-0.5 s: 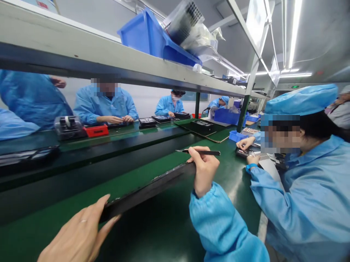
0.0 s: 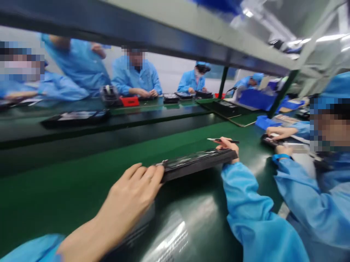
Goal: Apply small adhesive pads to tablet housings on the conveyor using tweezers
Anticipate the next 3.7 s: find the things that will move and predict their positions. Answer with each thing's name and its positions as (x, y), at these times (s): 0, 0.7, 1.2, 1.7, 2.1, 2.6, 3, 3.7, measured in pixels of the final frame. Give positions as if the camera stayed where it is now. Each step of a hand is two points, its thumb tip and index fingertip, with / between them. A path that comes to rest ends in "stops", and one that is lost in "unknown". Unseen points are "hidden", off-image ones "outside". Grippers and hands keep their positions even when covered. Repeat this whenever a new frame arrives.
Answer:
black tweezers: (219, 168) (210, 232) (212, 231) (208, 226) (226, 189) (221, 183) stops
black tablet housing: (197, 164) (196, 190) (195, 189) (192, 189) (186, 189) (181, 190) stops
left hand: (210, 174)/(213, 162) (187, 230)/(189, 233) (190, 232)/(191, 230) (184, 230)/(186, 230) (161, 225)/(172, 207) (148, 227)/(164, 209) (160, 220)/(167, 212) (150, 223)/(164, 211)

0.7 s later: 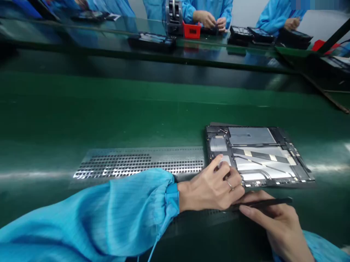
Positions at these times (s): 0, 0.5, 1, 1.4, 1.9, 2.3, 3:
black tweezers: (261, 203) (260, 202) (262, 197) outside outside (349, 178) outside
black tablet housing: (256, 156) (254, 155) (250, 153) (276, 154) (269, 152) (270, 151) (276, 152)
left hand: (235, 186)/(233, 187) (237, 188)/(236, 187) (232, 184)/(231, 183) (239, 177)/(247, 164) (240, 176)/(240, 161) (236, 170)/(237, 164) (240, 172)/(242, 164)
right hand: (240, 209)/(238, 210) (241, 209)/(240, 213) (242, 200)/(243, 204) (337, 193)/(344, 192) (315, 173)/(320, 168) (308, 174)/(319, 172) (310, 173)/(323, 173)

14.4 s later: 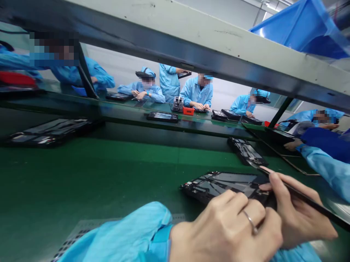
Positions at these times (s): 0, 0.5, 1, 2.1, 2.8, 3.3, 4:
black tweezers: (301, 196) (301, 176) hidden outside (295, 244) (296, 244) (296, 246)
black tablet housing: (230, 189) (269, 191) (243, 226) (243, 225) (249, 216) stops
left hand: (263, 228)/(262, 212) (209, 186)/(212, 182) (224, 261)/outside (222, 261)/outside (215, 243)/(222, 228) (211, 230)/(222, 234) (208, 229)/(220, 233)
right hand: (266, 180)/(263, 177) (300, 175)/(289, 182) unknown

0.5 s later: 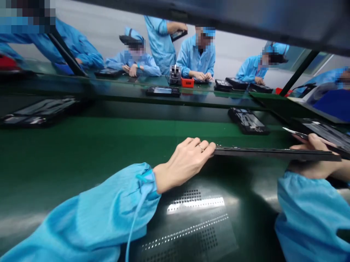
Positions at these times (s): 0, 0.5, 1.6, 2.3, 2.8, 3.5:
black tweezers: (309, 138) hidden (265, 221) (291, 196) stops
black tablet housing: (271, 153) (240, 184) (241, 183) (247, 175) stops
left hand: (208, 152)/(211, 149) (222, 210)/(222, 213) (220, 209)/(222, 210) (212, 197)/(219, 186) (207, 188)/(219, 191) (204, 187)/(217, 190)

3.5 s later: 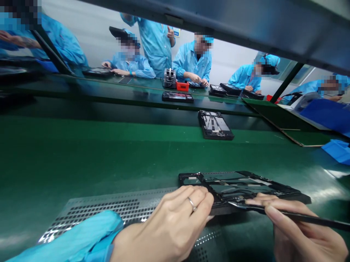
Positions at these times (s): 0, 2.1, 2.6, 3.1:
black tweezers: (289, 215) hidden (227, 212) (224, 198)
black tablet housing: (242, 189) (110, 116) (111, 121) (111, 121)
left hand: (195, 205)/(210, 206) (140, 119)/(128, 122) (173, 226)/(187, 216) (171, 224)/(186, 216)

